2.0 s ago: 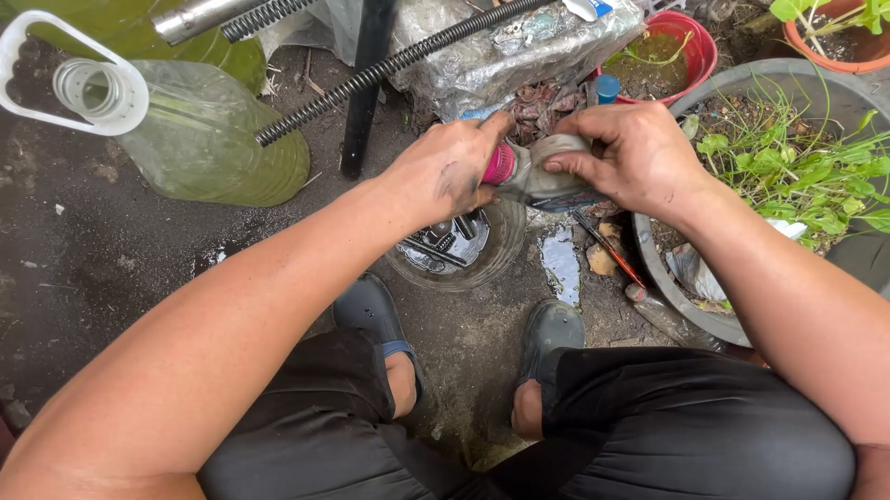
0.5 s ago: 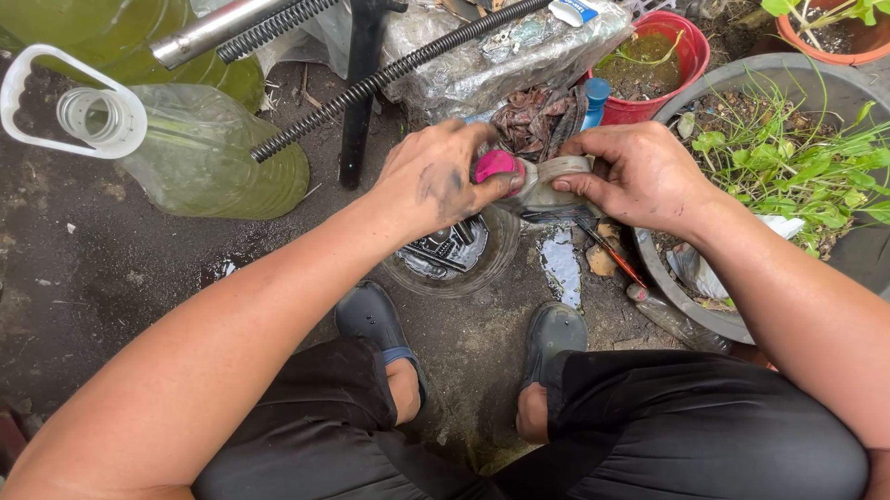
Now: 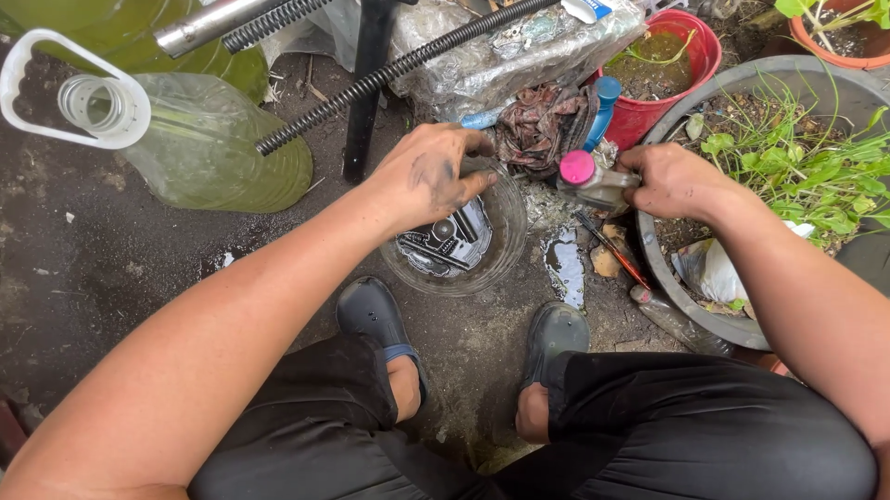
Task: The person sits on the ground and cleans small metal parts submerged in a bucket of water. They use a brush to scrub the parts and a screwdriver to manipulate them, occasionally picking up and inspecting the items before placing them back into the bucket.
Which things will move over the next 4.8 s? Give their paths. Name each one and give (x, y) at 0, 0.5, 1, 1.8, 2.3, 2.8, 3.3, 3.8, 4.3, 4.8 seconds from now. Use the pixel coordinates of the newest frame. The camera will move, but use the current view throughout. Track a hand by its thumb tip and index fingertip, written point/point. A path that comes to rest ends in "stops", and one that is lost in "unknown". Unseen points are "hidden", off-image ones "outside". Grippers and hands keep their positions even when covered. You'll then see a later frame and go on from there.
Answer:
clear plastic bucket: (453, 233) (453, 233) (453, 233) (464, 275) (445, 270) (446, 268) (447, 275) (445, 268) (438, 266) (433, 270)
left hand: (497, 177)/(487, 145) (462, 182)/(463, 178) (432, 219)/(431, 225) (433, 259)/(430, 257) (463, 267)/(449, 242) (447, 251)/(435, 254) (421, 268)/(417, 274) (436, 254)/(435, 260) (430, 258)/(426, 259) (477, 244)/(455, 230)
right hand: (634, 193)/(629, 197) (619, 189)/(636, 171) (563, 213)/(572, 209) (533, 300)/(536, 302) (520, 278)/(534, 292) (515, 279)/(531, 276) (522, 301)/(521, 289) (519, 280)/(527, 276) (513, 278)/(522, 269) (506, 290)/(521, 278)

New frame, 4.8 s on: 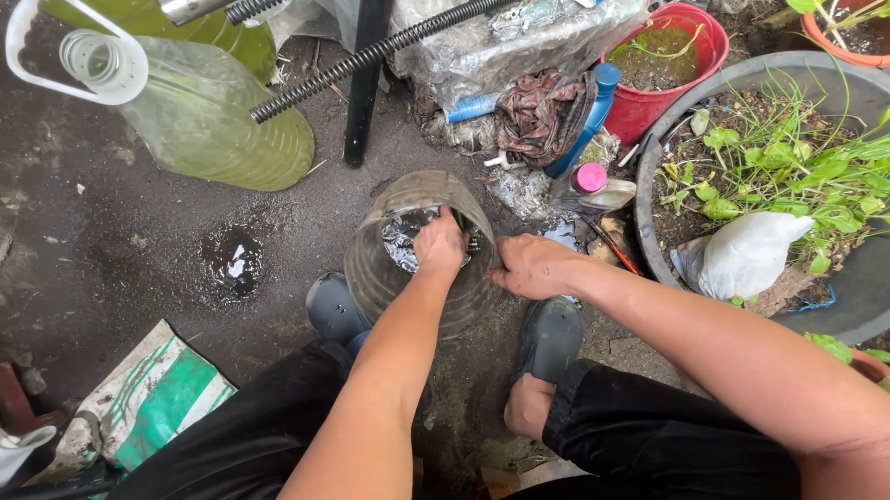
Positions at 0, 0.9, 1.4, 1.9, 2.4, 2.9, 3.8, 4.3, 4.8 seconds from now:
clear plastic bucket: (421, 256) (426, 255) (424, 251) (429, 258) (428, 245) (424, 214) stops
orange-handled brush: (613, 247) (613, 247) (613, 247) (613, 247) (613, 247) (613, 247) (602, 233) (705, 243) (668, 166)
left hand: (469, 234)/(448, 220) (446, 229)/(442, 230) (421, 257)/(413, 246) (433, 271)/(433, 266) (433, 243)/(432, 244) (446, 248)/(437, 241) (430, 252)/(428, 250) (433, 235)/(434, 241) (430, 232)/(433, 237)
right hand: (490, 276)/(507, 266) (493, 267)/(509, 260) (495, 259)/(509, 253) (498, 269)/(512, 271) (494, 266)/(496, 286) (649, 175)/(642, 181) (615, 257)/(622, 254) (715, 250)/(709, 248) (686, 188)/(670, 178)

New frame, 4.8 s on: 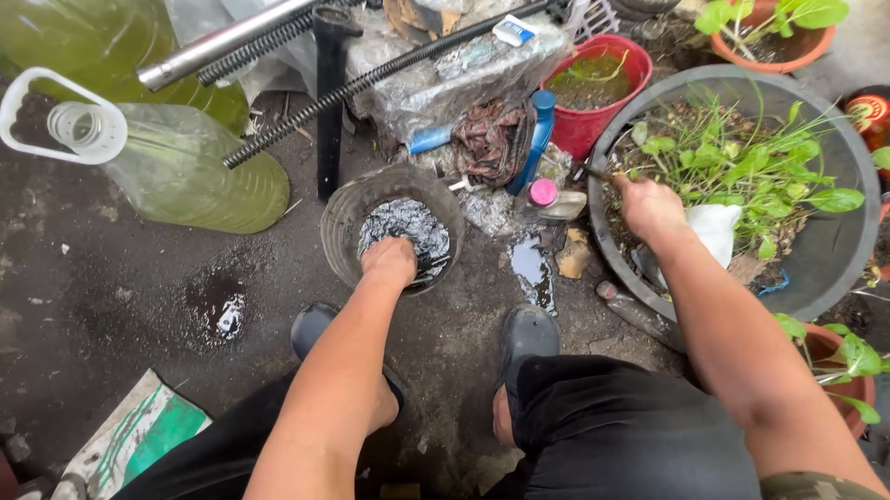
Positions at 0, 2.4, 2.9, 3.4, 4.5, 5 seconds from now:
orange-handled brush: (609, 176) hidden hidden (578, 118) (546, 138) (528, 151)
left hand: (400, 260)/(404, 265) (242, 334)/(302, 347) (243, 329)/(305, 347) (240, 325)/(292, 357) (255, 322)/(306, 358) (253, 330)/(299, 373)

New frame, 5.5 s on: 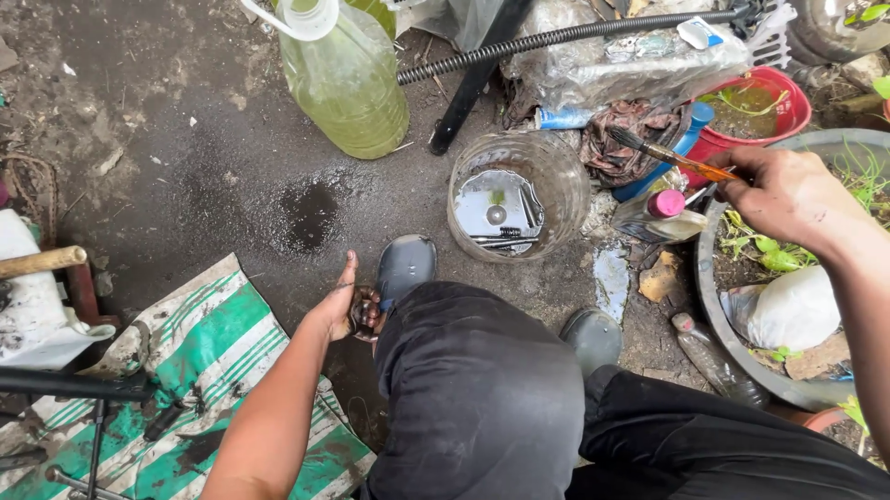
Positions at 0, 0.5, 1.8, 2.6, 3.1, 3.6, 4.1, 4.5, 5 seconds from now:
orange-handled brush: (676, 157) (675, 161) (640, 163) (612, 204) (617, 195) (600, 210) (602, 204) (617, 190) (604, 200)
short dark metal tube: hidden hidden hidden (518, 188) (530, 204) (536, 190) stops
left hand: (345, 249)/(373, 300) (349, 217)/(349, 256) (495, 209)/(494, 200) (530, 199)/(526, 184) (531, 154)/(554, 172) (540, 156)/(557, 175) (538, 160)/(554, 173) (539, 139)/(559, 173) (539, 155)/(561, 177)
right hand: (731, 184)/(710, 176) (726, 187)/(715, 184) (647, 184)/(625, 169) (646, 219)/(620, 207) (632, 208)/(610, 192) (598, 215)/(581, 208) (602, 211)/(578, 202) (617, 198)/(598, 188) (604, 210)/(582, 201)

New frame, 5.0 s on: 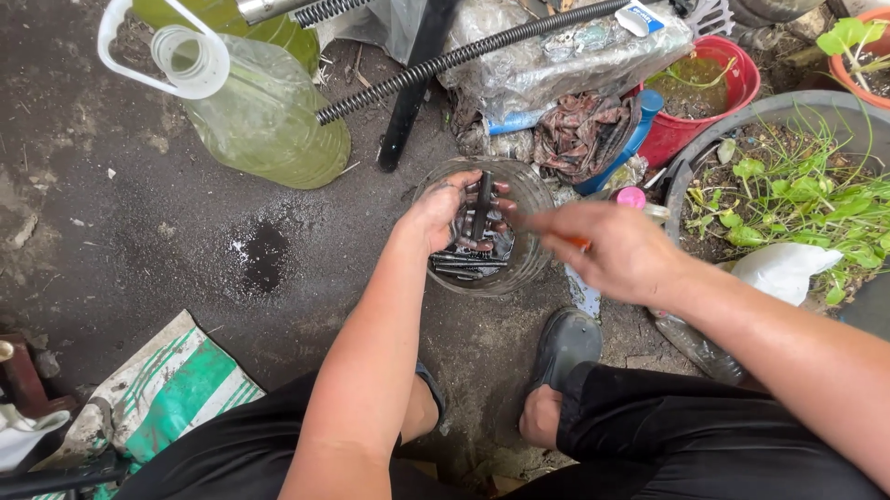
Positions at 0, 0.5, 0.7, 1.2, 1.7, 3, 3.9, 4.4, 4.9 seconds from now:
orange-handled brush: (547, 229) (568, 211) (569, 209) (589, 207) (589, 203) (543, 236) (561, 222) (569, 228) (576, 226)
left hand: (481, 171)/(508, 190) (502, 216)/(497, 189) (508, 213)/(509, 188) (504, 217)/(505, 194) (509, 222)/(503, 197) (497, 203)/(497, 180) (482, 210)/(487, 205) (457, 221)/(455, 225) (467, 217)/(465, 223)
right hand: (548, 241)/(525, 233) (584, 216)/(569, 208) (585, 215)/(569, 208) (601, 213)/(586, 200) (600, 206)/(585, 192) (557, 243)/(537, 236) (566, 230)/(547, 227) (575, 234)/(557, 232) (579, 232)/(566, 231)

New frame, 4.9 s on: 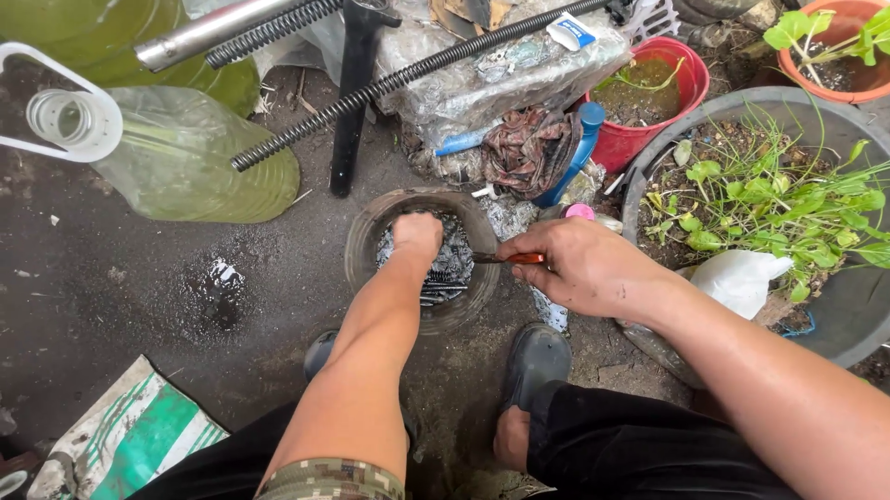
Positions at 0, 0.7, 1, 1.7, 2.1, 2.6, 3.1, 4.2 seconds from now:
orange-handled brush: (512, 257) (532, 307) (523, 329) (468, 302) (468, 303) (356, 334) stops
short dark metal tube: hidden hidden (430, 259) (427, 254) (430, 243) (432, 236) (442, 242) (436, 256)
left hand: (429, 236)/(428, 241) (421, 233)/(417, 242) (400, 262)/(413, 254) (402, 237)/(433, 242) (398, 233)/(428, 233) (409, 246)/(424, 229) (418, 254)/(429, 239) (420, 252)/(440, 237)
right hand: (513, 265)/(502, 263) (525, 273)/(508, 263) (513, 276)/(495, 263) (499, 283)/(481, 272) (503, 287)/(490, 278) (505, 268)/(475, 242) (501, 275)/(464, 245) (495, 267)/(475, 252)

